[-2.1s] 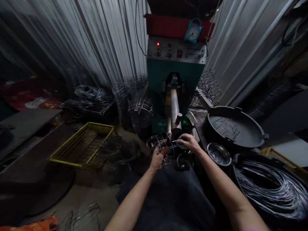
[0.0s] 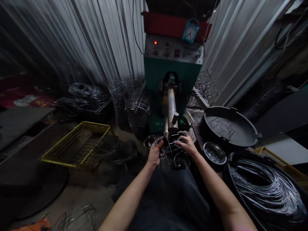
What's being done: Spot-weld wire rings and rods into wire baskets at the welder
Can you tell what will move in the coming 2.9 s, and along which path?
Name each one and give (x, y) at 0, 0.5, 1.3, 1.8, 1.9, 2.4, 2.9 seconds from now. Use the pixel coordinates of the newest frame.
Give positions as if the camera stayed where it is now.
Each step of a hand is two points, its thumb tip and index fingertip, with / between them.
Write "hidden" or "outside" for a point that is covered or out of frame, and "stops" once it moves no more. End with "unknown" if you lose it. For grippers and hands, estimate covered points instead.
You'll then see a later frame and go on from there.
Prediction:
round wire basket with long handle: (167, 149) (168, 148) (166, 149) (164, 148) (163, 148) (164, 160) (170, 208)
left hand: (163, 141)/(163, 137) (163, 137)/(163, 135) (165, 146)/(164, 142) (163, 145)/(167, 148) (164, 146)/(164, 145) (152, 157)/(152, 157) (136, 179)/(133, 163)
right hand: (174, 141)/(178, 142) (174, 137)/(177, 140) (176, 146)/(179, 147) (174, 146)/(177, 148) (174, 146)/(177, 148) (189, 155)/(188, 145) (166, 177)/(173, 175)

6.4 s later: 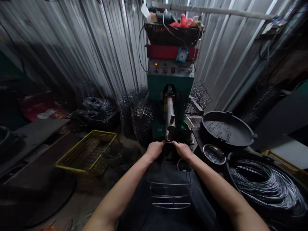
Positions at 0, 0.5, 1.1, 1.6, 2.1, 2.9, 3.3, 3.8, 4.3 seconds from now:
right hand: (176, 146)/(172, 142) (175, 144)/(172, 142) (175, 144)/(172, 141) (176, 144)/(172, 141) (176, 144)/(172, 141) (175, 144)/(172, 141) (177, 141)/(179, 147) (177, 143)/(178, 148) (177, 144)/(179, 150)

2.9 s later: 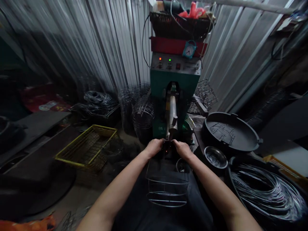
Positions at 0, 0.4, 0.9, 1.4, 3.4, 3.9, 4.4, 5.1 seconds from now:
round wire basket with long handle: (167, 182) (168, 180) (167, 184) (167, 186) hidden hidden (166, 173) (160, 178)
right hand: (175, 144)/(172, 141) (178, 142)/(180, 148) (178, 144)/(179, 149) (178, 146)/(180, 152) (207, 164)/(212, 157) (210, 159)/(211, 159) unknown

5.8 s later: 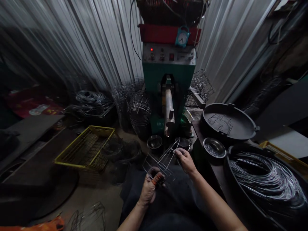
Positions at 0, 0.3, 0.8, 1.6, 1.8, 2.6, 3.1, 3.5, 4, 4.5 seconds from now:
round wire basket with long handle: (160, 165) (160, 159) (158, 153) (157, 152) (157, 151) (170, 170) (165, 170) (165, 169) (164, 168) (161, 166)
short wire rod: (173, 150) (171, 145) (170, 139) hidden hidden hidden hidden hidden hidden hidden
left hand: (161, 174)/(157, 170) (160, 166)/(158, 163) (160, 157)/(158, 156) (160, 155)/(157, 153) (159, 154)/(155, 152) (172, 207)/(174, 185) (162, 174)/(160, 168) (162, 168)/(159, 161) (161, 167)/(160, 165) (154, 168)/(153, 165)
right hand: (175, 150)/(174, 154) (174, 144)/(172, 148) (172, 138)/(171, 142) (171, 159)/(168, 158) (170, 159)/(167, 159) (177, 160)/(174, 164) (207, 147)/(205, 144) (209, 151)/(209, 149) (212, 148)/(212, 147) (193, 175)/(193, 176)

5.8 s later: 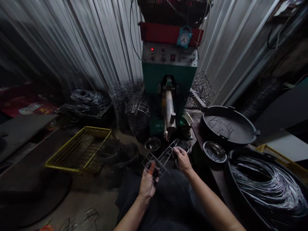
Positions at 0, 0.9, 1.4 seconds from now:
short wire rod: (172, 148) (170, 142) hidden
left hand: (155, 164)/(153, 162) (154, 157)/(152, 157) (154, 156)/(152, 156)
right hand: (174, 148)/(174, 153) (172, 142)/(172, 146) (169, 162)/(166, 158)

